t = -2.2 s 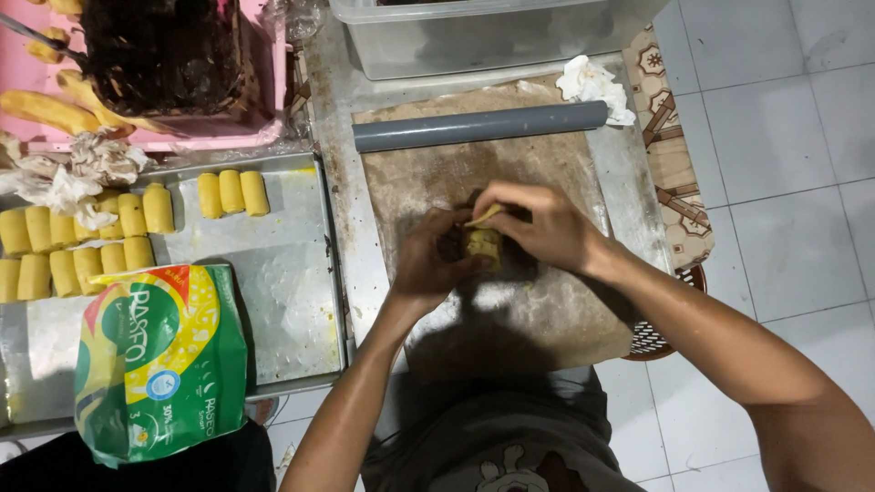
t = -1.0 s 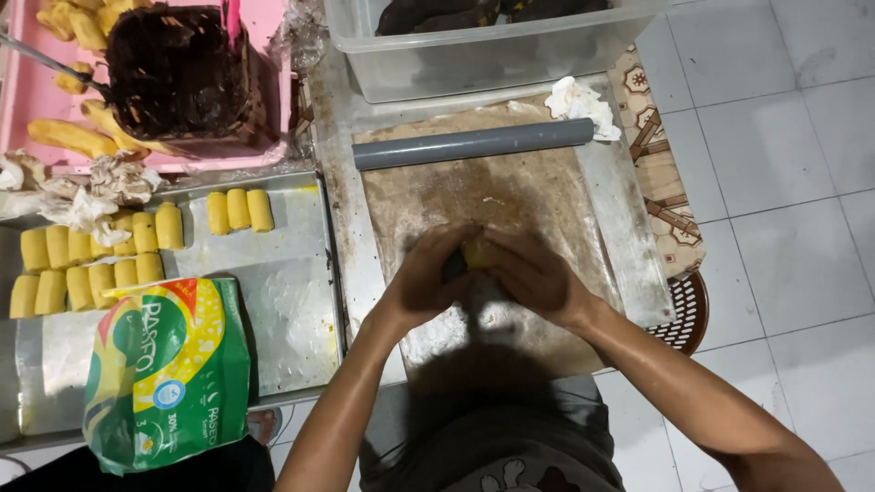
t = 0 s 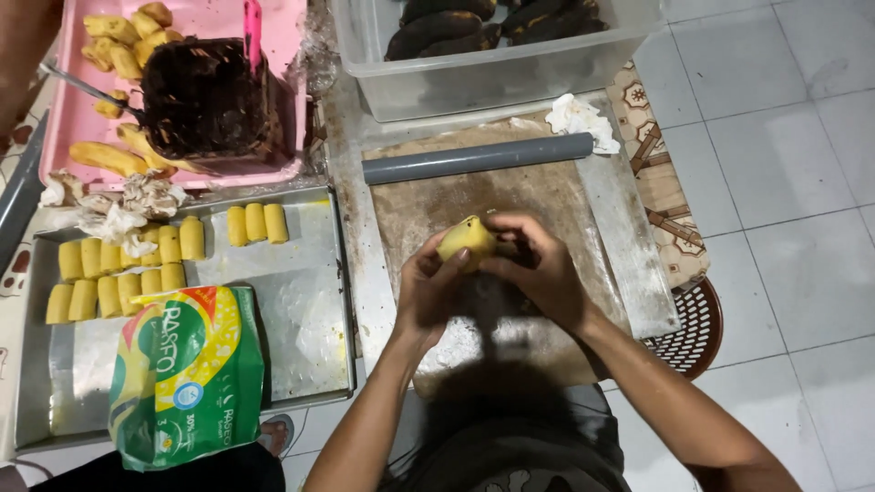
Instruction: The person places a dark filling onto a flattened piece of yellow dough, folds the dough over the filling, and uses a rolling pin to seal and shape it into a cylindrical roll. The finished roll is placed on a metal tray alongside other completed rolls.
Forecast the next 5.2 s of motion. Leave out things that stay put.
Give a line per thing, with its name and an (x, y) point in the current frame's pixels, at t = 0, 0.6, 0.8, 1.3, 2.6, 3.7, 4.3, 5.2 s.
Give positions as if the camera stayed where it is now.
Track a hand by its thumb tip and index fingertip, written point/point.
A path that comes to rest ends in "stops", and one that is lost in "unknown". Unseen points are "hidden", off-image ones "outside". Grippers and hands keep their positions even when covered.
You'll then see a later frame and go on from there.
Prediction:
filled yellow dough roll: (466, 242) (455, 262) (457, 264) (458, 259) (460, 267) (443, 274) (439, 265) (430, 286)
left hand: (471, 252)/(466, 227) (456, 259)/(458, 245) (462, 265)/(465, 251) (468, 265)/(462, 246) (440, 247)/(459, 238) (425, 245)/(439, 248) (417, 256)/(433, 248) (406, 275)/(420, 268)
right hand: (476, 264)/(487, 218) (460, 301)/(455, 236) (461, 297)/(460, 245) (439, 307)/(447, 220) (447, 311)/(442, 233) (442, 320)/(422, 241) (417, 303)/(406, 234) (429, 312)/(400, 268)

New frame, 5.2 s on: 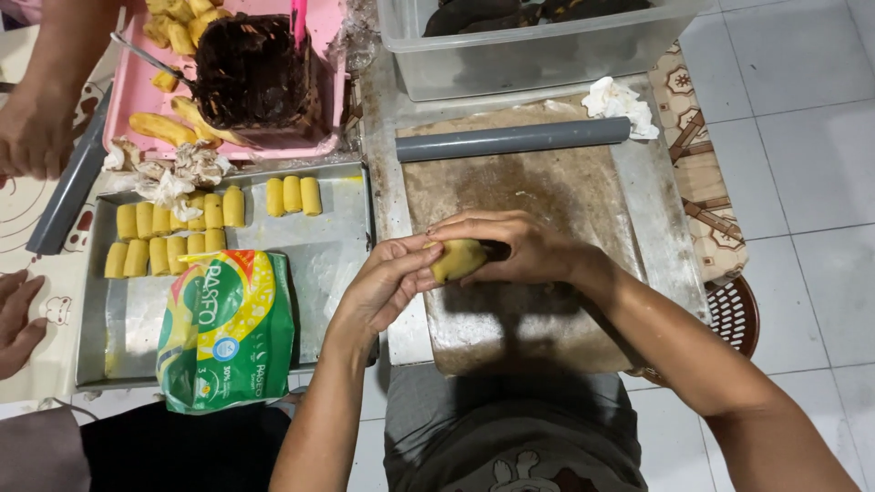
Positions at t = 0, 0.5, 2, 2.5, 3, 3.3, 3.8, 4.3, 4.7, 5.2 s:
filled yellow dough roll: (458, 260) (451, 255) (442, 253) (437, 254) (431, 246) (422, 239) (419, 231) (430, 233) (277, 181) (25, 130)
left hand: (434, 249)/(448, 244) (445, 266)/(446, 230) (444, 258)/(451, 232) (436, 253)/(448, 232) (418, 241)/(439, 224) (404, 235)/(432, 217) (400, 234)/(424, 212) (410, 237)/(433, 215) (254, 189)/(269, 187) (17, 124)/(21, 134)
right hand: (455, 282)/(430, 238) (445, 280)/(424, 238) (438, 295)/(412, 225) (460, 299)/(412, 231) (456, 268)/(413, 213) (451, 237)/(414, 186) (450, 193)/(415, 179) (453, 219)/(443, 219) (476, 205)/(474, 204) (515, 211)/(509, 182)

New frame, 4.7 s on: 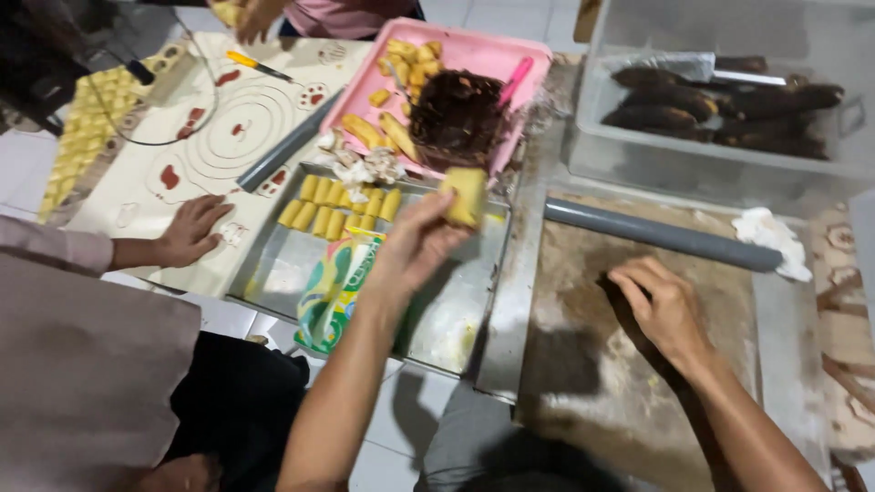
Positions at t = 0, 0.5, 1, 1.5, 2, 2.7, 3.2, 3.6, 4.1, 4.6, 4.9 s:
filled yellow dough roll: (463, 197) (299, 106) (293, 86) hidden hidden hidden hidden hidden hidden hidden hidden
left hand: (446, 196)/(453, 199) (299, 101)/(293, 108) (290, 78)/(287, 89) (255, 115)/(251, 138) (258, 113)/(236, 142) (473, 240)/(460, 215) (473, 239)/(461, 207) (472, 243)/(449, 214) (467, 237)/(445, 212) (456, 245)/(461, 221) (458, 242)/(460, 221)
right hand: (613, 275)/(610, 273) (631, 297)/(632, 269) (641, 308)/(639, 275) (638, 307)/(639, 274) (631, 306)/(630, 270) (625, 300)/(623, 266) (681, 262)/(679, 223) (683, 268)/(671, 238) (642, 295)/(630, 263) (628, 281)/(620, 270) (661, 306)/(645, 288)

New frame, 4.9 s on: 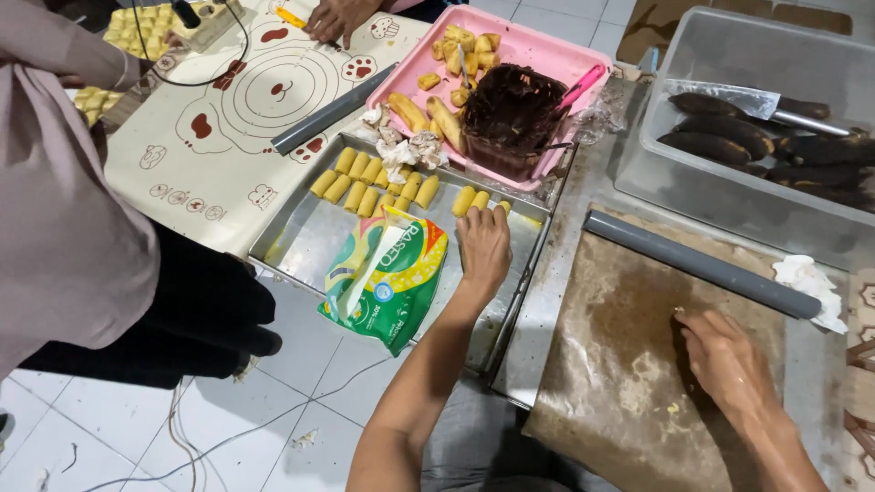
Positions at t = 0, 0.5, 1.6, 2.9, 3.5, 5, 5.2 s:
small yellow dough cylinder: (502, 209) (561, 239) (636, 328) (635, 327) (641, 330) (667, 363) (673, 360)
left hand: (492, 239)/(498, 218) (554, 246)/(554, 235) (623, 345)/(630, 331) (629, 343)/(628, 326) (629, 346)/(636, 327) (651, 392)/(678, 347) (668, 396)/(681, 342)
right hand: (691, 336)/(677, 315) (711, 343)/(706, 337) (701, 329)/(690, 319) (660, 424)/(646, 407) outside/(839, 473) (758, 322)/(764, 284) (700, 285)/(703, 253)

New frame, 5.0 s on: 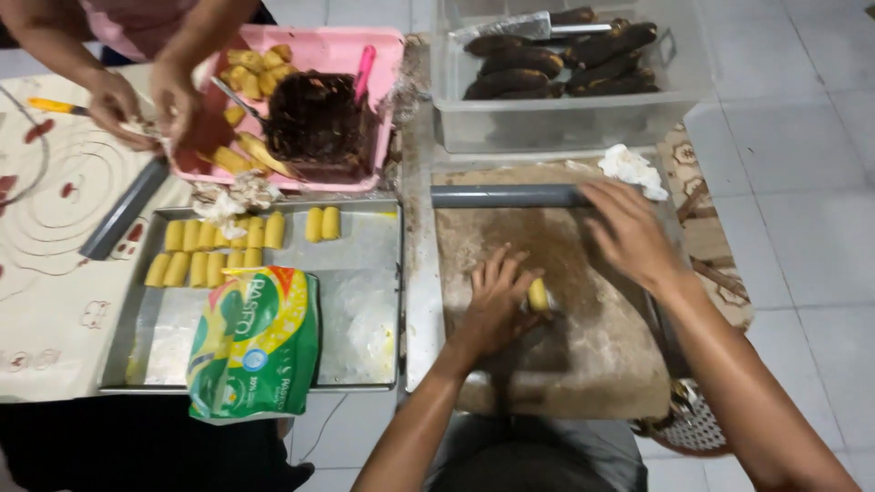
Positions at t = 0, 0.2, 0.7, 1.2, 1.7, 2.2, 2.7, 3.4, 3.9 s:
gray pipe rolling pin: (530, 195) (533, 194) (540, 205) (565, 258) (554, 291) (556, 292) (553, 289) (550, 276) (548, 258)
left hand: (539, 324)/(542, 274) (550, 321)/(539, 270) (547, 323)/(547, 272) (530, 318)/(522, 289) (514, 302)/(507, 274) (513, 301)/(509, 272) (513, 288)/(506, 256) (513, 268)/(498, 236) (523, 261)/(507, 227)
right hand: (593, 222)/(580, 189) (542, 208)/(532, 179) (544, 220)/(537, 191) (574, 277)/(568, 246) (560, 307)/(553, 279) (553, 307)/(551, 265) (551, 295)/(549, 252) (545, 274)/(543, 236) (543, 241)/(539, 212)

